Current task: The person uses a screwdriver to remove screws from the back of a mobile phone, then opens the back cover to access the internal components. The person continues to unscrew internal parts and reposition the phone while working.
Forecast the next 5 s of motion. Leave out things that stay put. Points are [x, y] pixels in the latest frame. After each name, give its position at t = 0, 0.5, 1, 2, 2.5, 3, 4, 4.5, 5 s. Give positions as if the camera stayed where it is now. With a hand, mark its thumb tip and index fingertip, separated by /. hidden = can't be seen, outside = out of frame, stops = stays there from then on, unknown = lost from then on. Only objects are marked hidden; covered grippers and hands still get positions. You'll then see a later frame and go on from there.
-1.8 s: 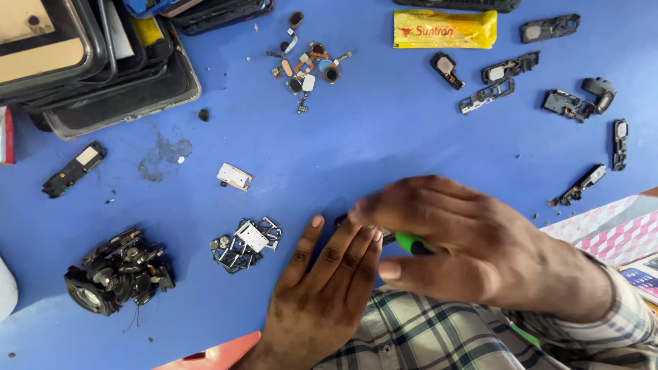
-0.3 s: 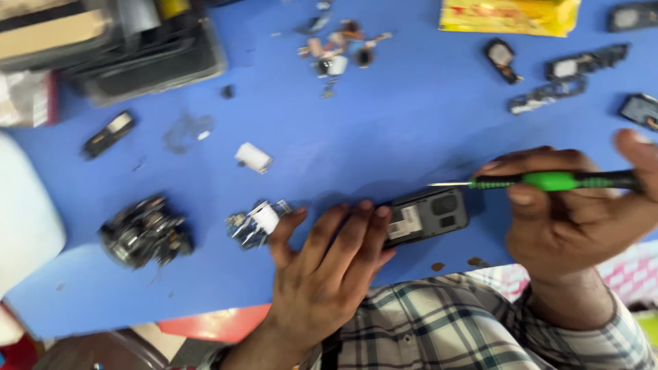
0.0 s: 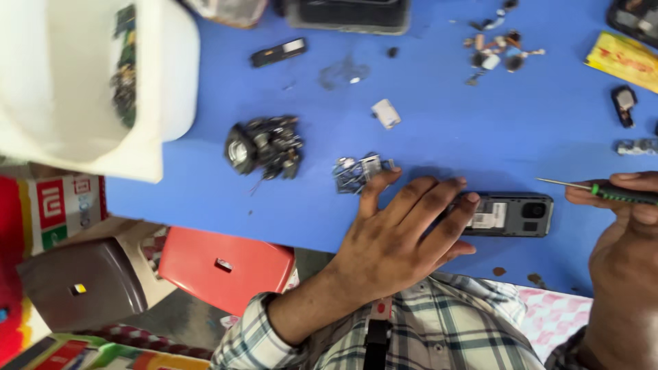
green and black screwdriver: [629, 194] [344, 88] [279, 50] [417, 126] [581, 211] [596, 226] [596, 256] [582, 263] [572, 271]
dark gray mobile phone with open back: [502, 214] [467, 207] [467, 207] [467, 207] [478, 216] [489, 220] [516, 222] [532, 226] [515, 245]
left hand: [471, 251]/[466, 201] [368, 241]/[335, 245] [359, 253]/[331, 247] [331, 200]/[310, 192] [426, 218]/[447, 192] [413, 202]/[427, 190] [452, 250]/[470, 209] [471, 256]/[480, 222] [453, 254]/[446, 201]
right hand: [641, 198]/[618, 193] [351, 88]/[356, 34] [288, 55]/[264, 8] [410, 136]/[449, 48] [558, 214]/outside [578, 223]/[576, 232] [567, 246]/[604, 228] [561, 260]/[564, 245] [542, 260]/[551, 243]

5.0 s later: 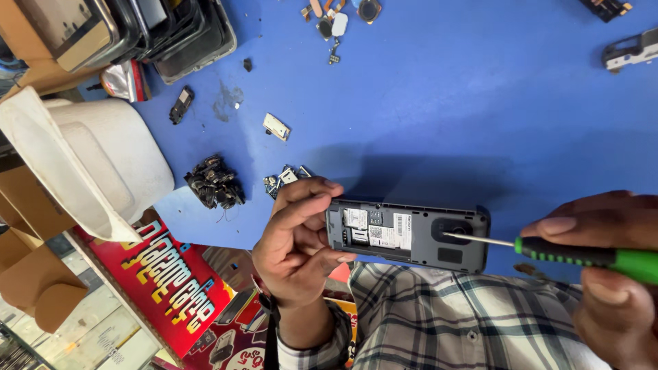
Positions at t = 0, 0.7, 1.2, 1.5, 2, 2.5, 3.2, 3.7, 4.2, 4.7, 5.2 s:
green and black screwdriver: [607, 257] [615, 236] [612, 247] [543, 263] [484, 264] [501, 282] [494, 273] [477, 265] [486, 275] [486, 281] [469, 286]
dark gray mobile phone with open back: [407, 234] [396, 217] [415, 227] [424, 220] [434, 222] [436, 221] [433, 222] [428, 225] [434, 225] stops
left hand: [352, 247]/[318, 195] [364, 260]/[320, 218] [377, 257]/[354, 228] [367, 237]/[343, 200] [378, 238]/[358, 194] [377, 234]/[368, 199] [379, 239]/[367, 202] [379, 246]/[365, 206] [383, 247]/[370, 206] stops
right hand: [554, 237]/[549, 212] [588, 236]/[573, 220] [599, 256]/[564, 237] [526, 263]/[538, 219] [497, 281]/[463, 251] [510, 289]/[475, 249] [507, 286]/[466, 250] [494, 311]/[464, 276] [470, 301]/[465, 269] [486, 293]/[484, 284] [480, 282]/[444, 246]

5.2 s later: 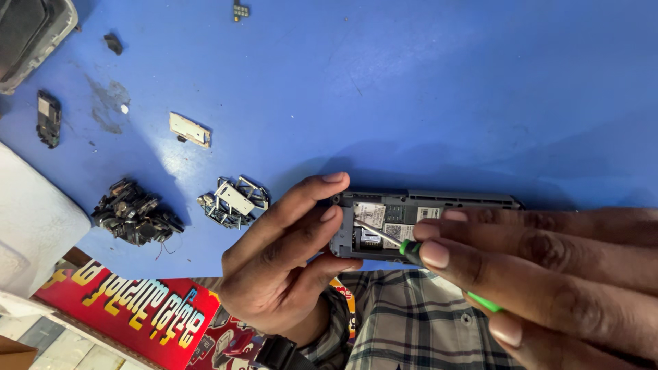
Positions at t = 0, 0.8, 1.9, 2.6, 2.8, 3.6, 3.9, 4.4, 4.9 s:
green and black screwdriver: [479, 300] [420, 261] [410, 265] [419, 261] [426, 257] [413, 250] [440, 245] [536, 239] [516, 231]
dark gray mobile phone with open back: [422, 226] [422, 221] [422, 221] [430, 217] [432, 215] [422, 203] [429, 200] [407, 210] [405, 202]
left hand: [363, 254]/[331, 206] [363, 251]/[329, 203] [367, 251]/[333, 206] [360, 213]/[346, 200] [355, 204]/[342, 205] [349, 199]/[335, 189] [347, 198]/[334, 197] [334, 196]/[321, 212] [338, 196]/[329, 202]
right hand: [492, 290]/[438, 248] [466, 298]/[448, 281] [468, 304]/[439, 285] [451, 300]/[449, 284] [426, 290]/[450, 300] [422, 274]/[446, 297] [464, 297]/[492, 331] [512, 227]/[504, 222] [506, 218]/[480, 215]

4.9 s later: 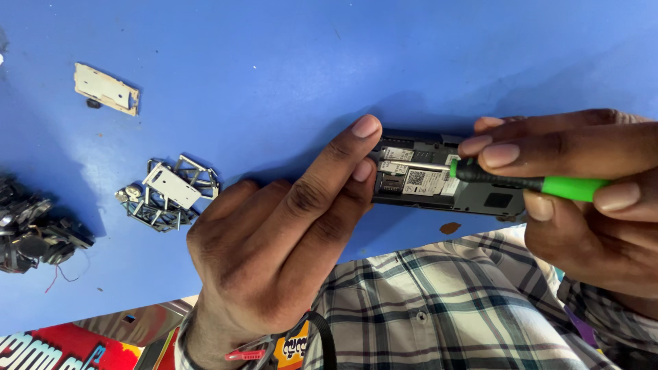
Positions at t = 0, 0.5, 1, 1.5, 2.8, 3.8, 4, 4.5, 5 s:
green and black screwdriver: [550, 185] [549, 195] [541, 200] [585, 211] outside [595, 310] [624, 270] hidden hidden
dark gray mobile phone with open back: [444, 175] [445, 173] [441, 171] [444, 177] [413, 163] stops
left hand: [362, 178]/[348, 187] [362, 176]/[352, 177] [361, 173]/[348, 176] [354, 178]/[343, 179] [385, 236]/[362, 239] [364, 259]/[340, 257] [368, 283]/[368, 263] [403, 227]/[393, 207] [423, 267]/[435, 235]
right hand: [522, 181]/[529, 173] [521, 180]/[535, 185] [511, 200]/[538, 193] [542, 200]/[538, 208] [619, 275]/[570, 243] [538, 271]/[483, 219] [578, 243]/[523, 189] [274, 246]/[224, 203] [279, 317]/[244, 281]

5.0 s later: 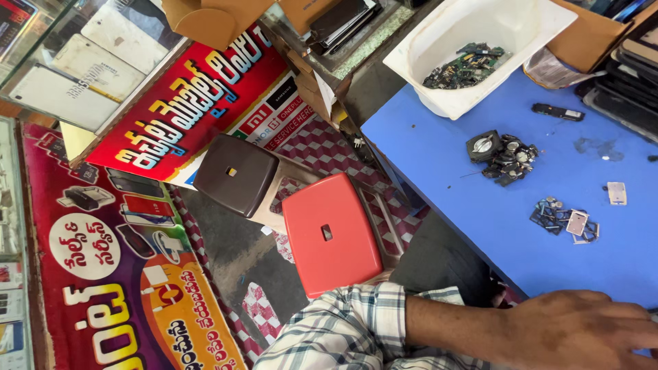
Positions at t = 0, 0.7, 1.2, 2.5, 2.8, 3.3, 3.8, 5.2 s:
left hand: outside/[649, 368] [652, 340]/outside outside outside outside outside outside outside
right hand: [584, 314]/[572, 283] outside outside outside outside outside outside outside

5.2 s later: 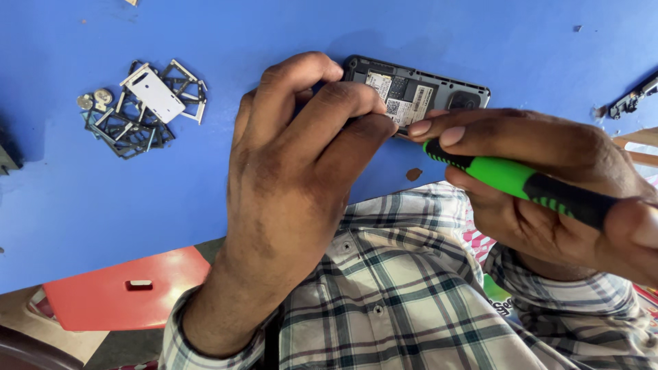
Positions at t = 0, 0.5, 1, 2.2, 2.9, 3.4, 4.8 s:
green and black screwdriver: [499, 175] [483, 180] [466, 162] [473, 154] [474, 160] [471, 157] [469, 149]
dark gray mobile phone with open back: [414, 101] [412, 105] [415, 109] [419, 97] [421, 97] [418, 90] [421, 76]
left hand: [378, 143]/[383, 123] [372, 145]/[377, 128] [375, 155]/[380, 147] [382, 141]/[381, 138] [382, 142]/[381, 139] [375, 144]/[382, 135] [386, 139]/[387, 126]
right hand: [483, 187]/[470, 153] [422, 170]/[460, 153] [428, 164]/[468, 162] [418, 148]/[468, 132] [424, 153]/[464, 136] [430, 153]/[472, 118] [424, 159]/[430, 155]

